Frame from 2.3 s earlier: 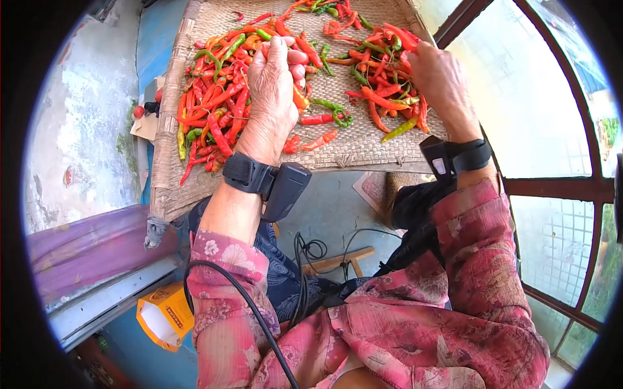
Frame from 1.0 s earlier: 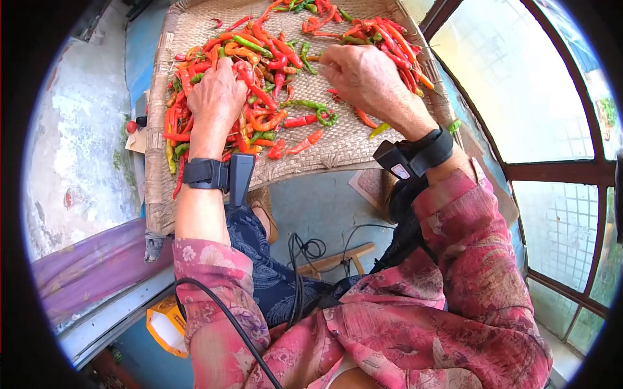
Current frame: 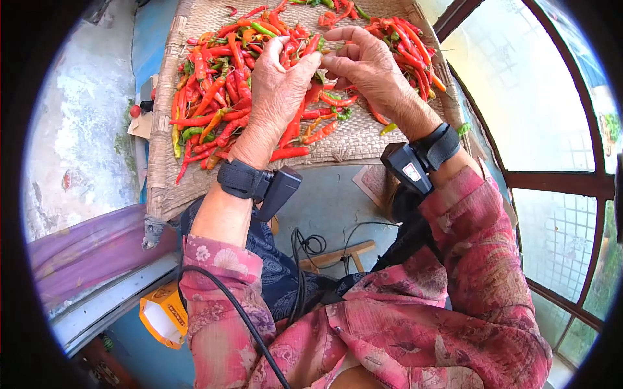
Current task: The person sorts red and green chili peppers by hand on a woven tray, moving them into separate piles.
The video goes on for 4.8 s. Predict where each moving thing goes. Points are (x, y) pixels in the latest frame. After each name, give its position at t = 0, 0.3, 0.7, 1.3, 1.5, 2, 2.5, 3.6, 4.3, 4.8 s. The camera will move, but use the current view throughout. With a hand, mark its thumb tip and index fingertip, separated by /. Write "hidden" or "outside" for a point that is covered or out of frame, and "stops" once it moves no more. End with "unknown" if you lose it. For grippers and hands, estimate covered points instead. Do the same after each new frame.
slender red chili pepper: hidden hidden (310, 58) (330, 76) (338, 62) hidden hidden hidden hidden hidden
wrinkled red chili pepper: (310, 47) (295, 35) (275, 46) (314, 43) (306, 43) (318, 46) hidden hidden hidden hidden
bumpy green chili pepper: hidden hidden hidden hidden hidden hidden hidden (313, 79) (361, 65) (414, 57)
left hand: (318, 57)/(296, 44) (306, 51)/(299, 42) (291, 44)/(287, 46) (322, 51)/(318, 57) (314, 54)/(306, 52) (325, 56)/(317, 55) (320, 60)/(315, 63) (307, 47)/(308, 50) (293, 33)/(303, 44) (281, 27)/(297, 43)
right hand: (325, 60)/(327, 40) (356, 38)/(355, 21) (422, 25)/(428, 17) (337, 70)/(336, 68) (365, 45)/(365, 43) (347, 44)/(347, 44) (407, 9)/(402, 17) (406, 24)/(408, 20) (366, 37)/(369, 34) (325, 73)/(329, 68)

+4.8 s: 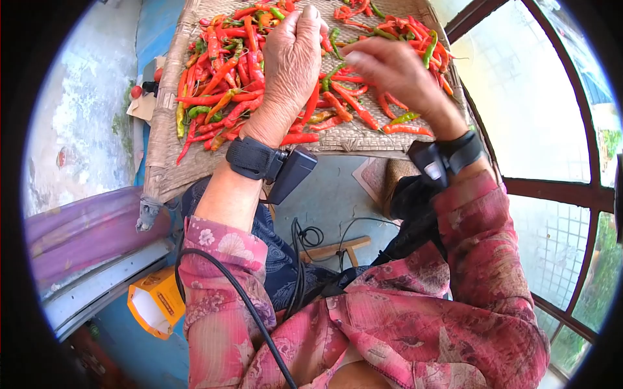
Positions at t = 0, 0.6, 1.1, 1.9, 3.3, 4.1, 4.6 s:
orange-red chili pepper: hidden (413, 17) (405, 35) hidden hidden hidden hidden
long orange chili pepper: hidden hidden hidden hidden (302, 79) (294, 78) (324, 64)
thin green chili pepper: hidden hidden hidden hidden (281, 5) (251, 9) (264, 4)
left hand: (308, 11)/(320, 29) (292, 11)/(311, 21) (306, 3)/(305, 9) (260, 58)/(264, 51) (290, 22)/(294, 16) (262, 21)/(265, 13) (286, 17)/(286, 9)
right hand: (348, 60)/(349, 57) (415, 33)/(426, 30) (337, 67)/(348, 65) (353, 67)/(350, 62) (400, 34)/(411, 25) (399, 32)/(408, 14) (323, 77)/(328, 73)

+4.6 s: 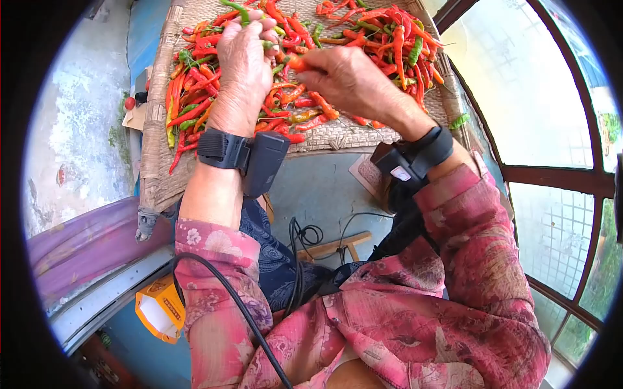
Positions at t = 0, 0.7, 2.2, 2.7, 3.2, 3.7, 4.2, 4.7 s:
long orange chili pepper: (298, 64) (394, 52) hidden hidden hidden hidden hidden hidden
thin green chili pepper: (237, 10) (274, 19) hidden hidden hidden hidden hidden hidden
olive green chili pepper: hidden hidden (278, 23) (289, 29) (299, 35) (286, 24) (299, 28) (263, 20)
left hand: (260, 20)/(260, 12) (306, 24)/(312, 27) (286, 35)/(273, 28) (313, 56)/(302, 41) (311, 61)/(299, 34) (313, 34)/(308, 28) (316, 39)/(308, 34) (290, 13)/(293, 20)
right hand: (300, 77)/(306, 72) (307, 61)/(311, 43) (314, 46)/(305, 26) (316, 36)/(306, 14) (336, 13)/(330, 11) (323, 27)/(313, 25) (315, 20)/(314, 27) (377, 14)/outside

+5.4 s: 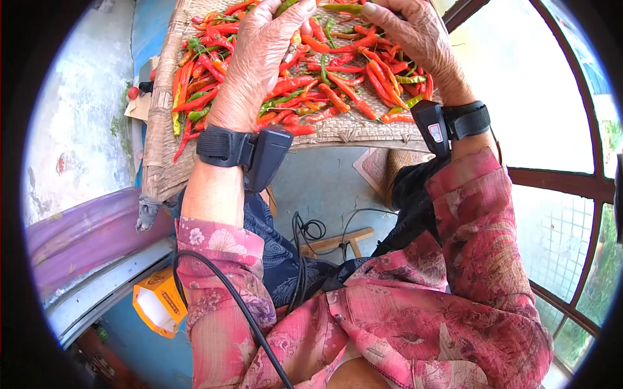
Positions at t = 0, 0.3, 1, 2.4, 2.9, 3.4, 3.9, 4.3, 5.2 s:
olive green chili pepper: (287, 6) (268, 6) (264, 4) hidden hidden hidden hidden hidden hidden
left hand: outside/(309, 3) outside/(288, 8) outside/(286, 0) outside/(344, 8) (322, 46)/(306, 28) (295, 70)/(298, 50) (308, 16)/(303, 3) (327, 47)/(317, 18) (304, 53)/(298, 45)
right hand: (364, 4)/(378, 19) (417, 3)/(424, 8) outside/(376, 8) (363, 24)/(360, 19) outside/(384, 9) (418, 9)/(424, 4) (305, 46)/(316, 42) (389, 3)/(403, 11) (325, 56)/(326, 51)

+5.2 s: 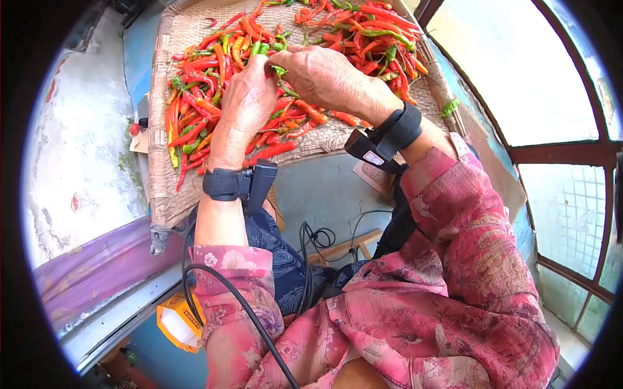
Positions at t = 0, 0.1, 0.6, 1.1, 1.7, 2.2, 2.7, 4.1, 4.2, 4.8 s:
left hand: (271, 75)/(264, 69) (268, 70)/(264, 63) (298, 61)/(290, 53) (279, 91)/(274, 80) (244, 31)/(254, 32) (268, 85)/(269, 80) (281, 109)/(279, 98) (282, 75)/(280, 71) (276, 69)/(275, 64) (286, 56)/(281, 53)
right hand: (287, 75)/(288, 70) (279, 72)/(285, 69) outside/(311, 12) outside (285, 57)/(297, 57) (348, 12)/(354, 8) (302, 87)/(303, 79) (308, 72)/(301, 64) (299, 82)/(288, 60) (320, 17)/(328, 27)

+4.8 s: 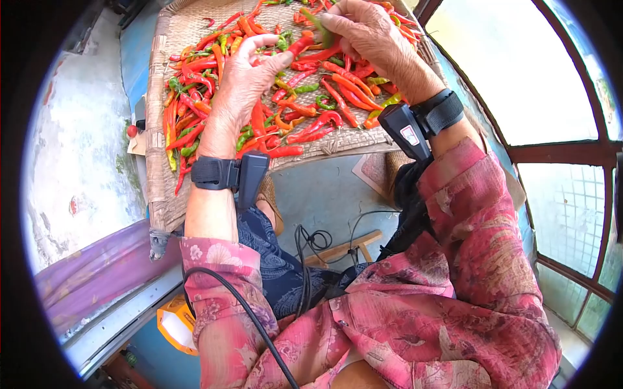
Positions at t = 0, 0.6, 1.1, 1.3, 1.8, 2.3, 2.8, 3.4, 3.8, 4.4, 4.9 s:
pointed green chili pepper: hidden (245, 35) (273, 27) (272, 25) hidden hidden hidden hidden hidden hidden hidden
red chili pepper: (300, 44) (277, 33) (305, 27) (299, 26) (287, 38) (305, 27) hidden hidden hidden hidden hidden
long red chili pepper: hidden hidden hidden hidden hidden hidden (263, 103) (307, 78) hidden hidden hidden
left hand: (286, 56)/(281, 53) (270, 41)/(266, 43) (285, 37)/(279, 38) (286, 37)/(281, 33) (280, 44)/(274, 42) (284, 34)/(287, 37) (229, 30)/(247, 32) (192, 43)/(215, 35) (252, 21)/(286, 19) (304, 61)/(287, 39) (270, 93)/(266, 79)
right hand: (321, 17)/(329, 27) outside (288, 74)/(291, 65) (285, 57)/(302, 52) (350, 8)/(355, 5) (292, 31)/(292, 50) (329, 19)/(340, 5) (316, 43)/(324, 39) (274, 63)/(282, 62) outside (321, 35)/(328, 35)

